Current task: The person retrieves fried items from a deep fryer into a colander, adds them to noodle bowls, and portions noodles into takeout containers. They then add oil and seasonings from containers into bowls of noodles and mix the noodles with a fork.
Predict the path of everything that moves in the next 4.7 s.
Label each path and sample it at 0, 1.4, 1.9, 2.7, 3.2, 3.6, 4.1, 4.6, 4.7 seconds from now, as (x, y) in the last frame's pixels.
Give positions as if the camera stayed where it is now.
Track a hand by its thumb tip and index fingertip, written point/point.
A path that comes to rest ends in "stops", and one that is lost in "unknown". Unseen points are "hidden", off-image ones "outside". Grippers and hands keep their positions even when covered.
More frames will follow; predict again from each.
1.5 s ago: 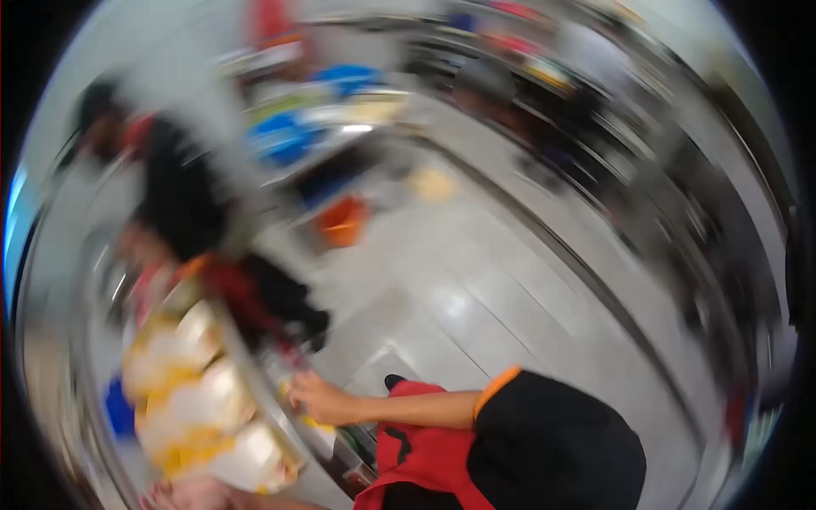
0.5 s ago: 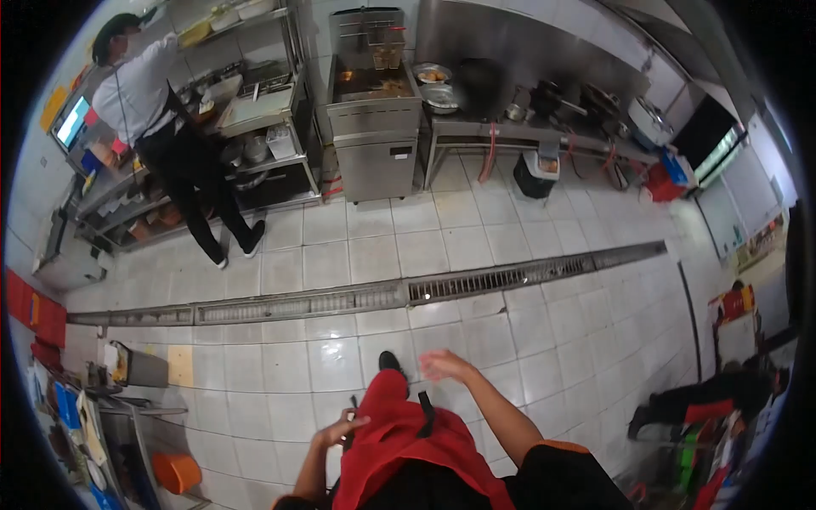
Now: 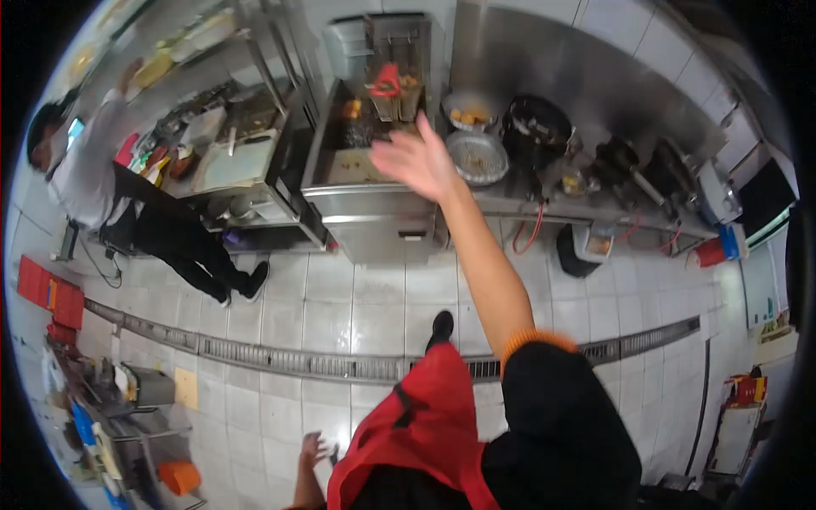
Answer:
wire fryer basket with red handle: (395, 92) (464, 93) (478, 95) (470, 49) (455, 14) (429, 33) (421, 27) (405, 36) (404, 35)
large perforated metal colander: (476, 158) (471, 172) (490, 168) (496, 102) (408, 141) (349, 174) (350, 183) (383, 186) (392, 191)
batch of golden fried pieces: hidden (524, 67) (527, 69) (509, 65) (411, 98) (348, 131) (349, 142) (364, 145) (373, 148)
left hand: (320, 437)/(320, 435) (482, 164)/(475, 168) (502, 153)/(496, 155) (501, 80)/(494, 84) (399, 124)/(391, 127) (339, 168)/(326, 170) (333, 180)/(322, 181) (347, 184)/(334, 184) (355, 185)/(341, 183)
right hand: (422, 120)/(388, 138) (544, 125)/(542, 128) (562, 138)/(560, 138) (578, 104)/(570, 94) (519, 23)/(512, 28) (457, 9)/(452, 14) (431, 11)/(438, 19) (410, 35)/(399, 40) (412, 53)/(402, 55)

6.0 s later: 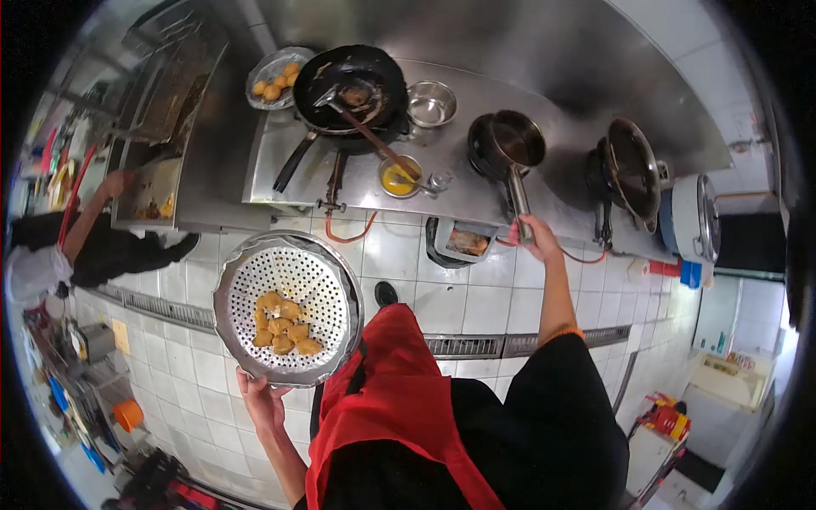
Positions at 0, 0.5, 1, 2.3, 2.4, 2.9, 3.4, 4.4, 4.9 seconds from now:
large perforated metal colander: (288, 307) (273, 340) (239, 326) (121, 500) (119, 503) (131, 507) (171, 452) (215, 409) (215, 411)
steel saucepan with long handle: (515, 140) (406, 146) (339, 157) hidden hidden hidden (103, 492) hidden hidden
batch of golden fried pieces: (283, 324) (281, 355) (256, 336) (123, 498) (119, 500) (126, 502) (160, 439) (211, 402) (211, 406)
left hand: (263, 378)/(251, 357) (292, 394)/(284, 394) (292, 366)/(288, 374) (122, 496)/(136, 504) (113, 494)/(128, 502) (109, 494)/(124, 499) (114, 408)/(150, 412) (193, 390)/(213, 389) (193, 396)/(211, 397)
right hand: (523, 215)/(517, 221) (442, 225)/(440, 225) (382, 178)/(381, 182) unknown

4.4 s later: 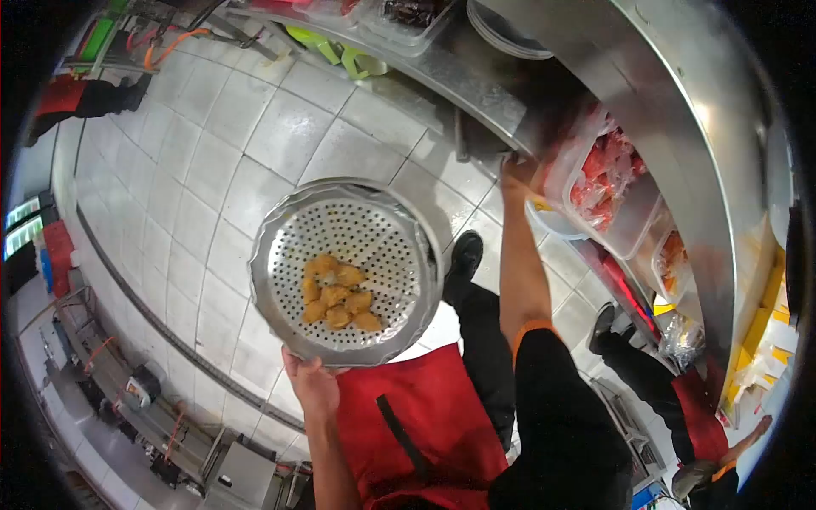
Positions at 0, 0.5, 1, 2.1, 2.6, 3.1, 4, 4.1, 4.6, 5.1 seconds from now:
large perforated metal colander: (345, 272) (342, 274) (367, 350) hidden hidden hidden hidden hidden hidden hidden
metal tongs: hidden (519, 185) (551, 428) hidden hidden hidden hidden hidden hidden hidden
batch of golden fried pieces: (337, 295) (329, 295) (347, 331) (716, 306) (725, 89) hidden hidden hidden hidden hidden
left hand: (315, 359)/(296, 331) (311, 359)/(291, 333) (299, 429)/(279, 410) unknown
right hand: (514, 150)/(535, 147) (516, 201)/(532, 199) (582, 459)/(595, 433) unknown

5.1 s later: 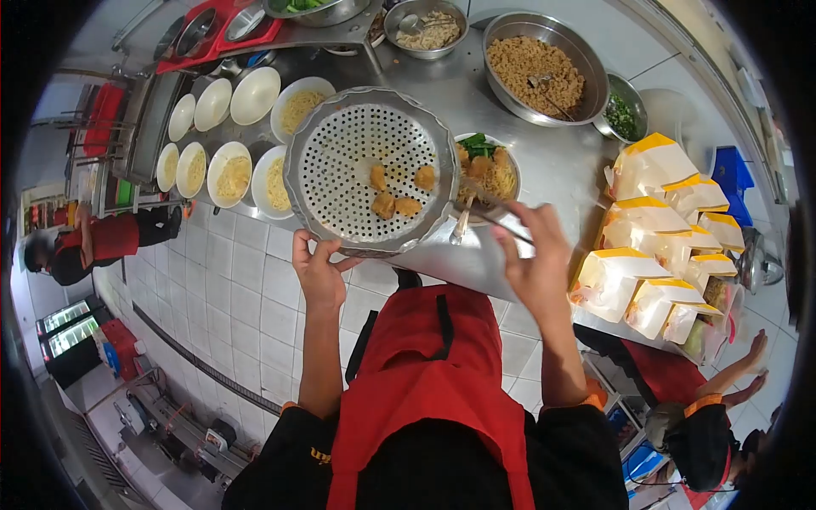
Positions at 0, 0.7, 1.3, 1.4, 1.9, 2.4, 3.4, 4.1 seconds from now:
large perforated metal colander: (371, 172) (363, 166) (372, 156) (368, 156) (384, 161) (366, 172) (354, 181) (351, 185)
metal tongs: (491, 212) (487, 196) (527, 188) (530, 200) (456, 200) (488, 201) (530, 204) (514, 206)
batch of golden fried pieces: (398, 193) (384, 189) (401, 188) (397, 188) (404, 185) (477, 159) stops
left hand: (330, 241)/(319, 235) (328, 235)/(316, 233) (341, 224)/(325, 220) (336, 224)/(321, 221) (344, 230)/(329, 224) (333, 237)/(320, 234) (322, 243)/(310, 241) (321, 248)/(310, 245)
right hand: (507, 227)/(518, 206) (491, 215)/(503, 196) (537, 212)/(547, 202) (540, 217)/(550, 207) (485, 220)/(492, 202) (498, 219)/(507, 197) (552, 222)/(554, 208) (534, 223)/(536, 213)

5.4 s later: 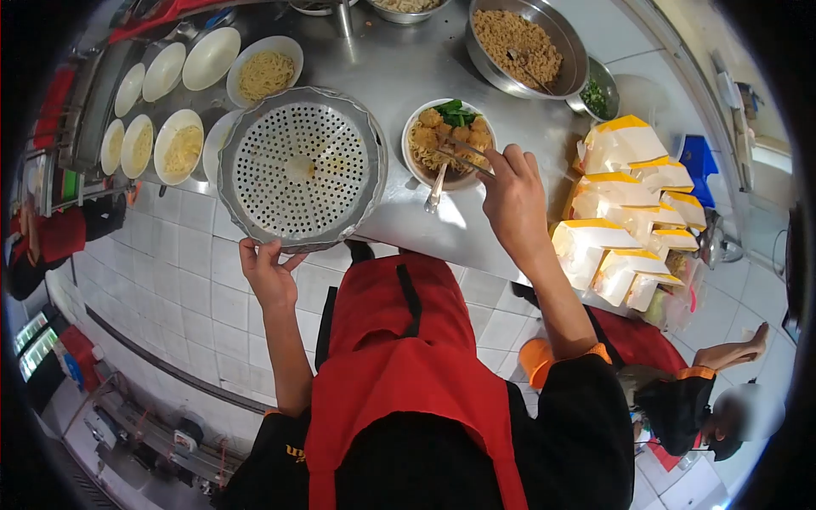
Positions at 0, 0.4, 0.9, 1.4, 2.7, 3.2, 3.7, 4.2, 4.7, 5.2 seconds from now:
large perforated metal colander: (302, 170) (289, 209) (262, 285) (271, 239) (140, 304) (122, 313) stops
metal colander with fried balls: hidden hidden hidden (111, 358) (111, 358) (111, 358) (111, 358) (106, 361) (111, 354) (205, 313)
metal tongs: (468, 158) (492, 30) outside hidden hidden hidden hidden hidden hidden hidden
left hand: (273, 242)/(261, 238) (269, 292)/(257, 283) (292, 321)/(284, 323) (311, 272)/(305, 279) (263, 268)/(276, 275) (302, 190)/(296, 191) (262, 237)/(264, 233) (255, 240)/(257, 236) (273, 210)/(274, 207) (361, 157)/(358, 155)
right hand: (491, 177)/(490, 156) (485, 53)/(500, 32) outside (301, 183)/(304, 186) (144, 283)/(146, 284) (146, 297)/(148, 296) (123, 354)/(132, 353) (116, 353)/(120, 352) (117, 331)/(120, 330) (179, 277)/(184, 282)

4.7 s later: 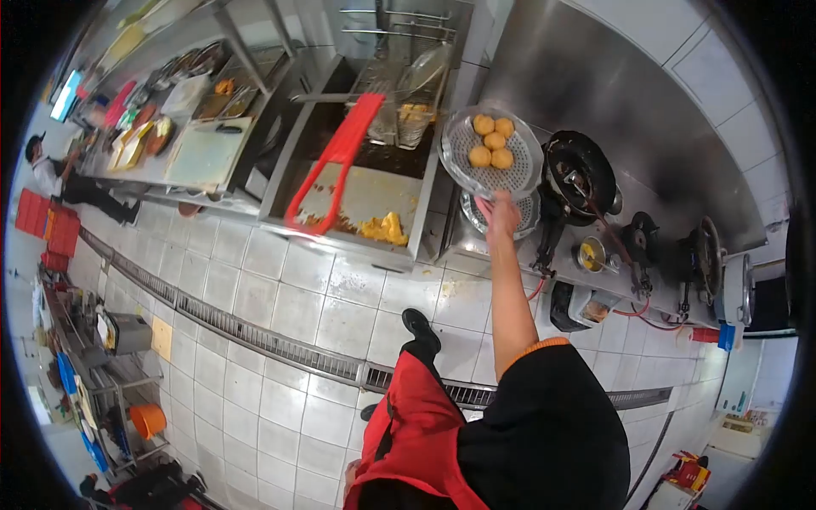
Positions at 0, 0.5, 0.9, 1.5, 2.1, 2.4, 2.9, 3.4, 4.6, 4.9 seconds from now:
metal colander with fried balls: (492, 152) (311, 413) (165, 486) hidden hidden hidden hidden hidden hidden hidden
left hand: (363, 464)/(368, 461) outside outside outside unknown
right hand: (498, 191)/(494, 192) (390, 427)/(383, 414) (172, 473)/(170, 464) unknown

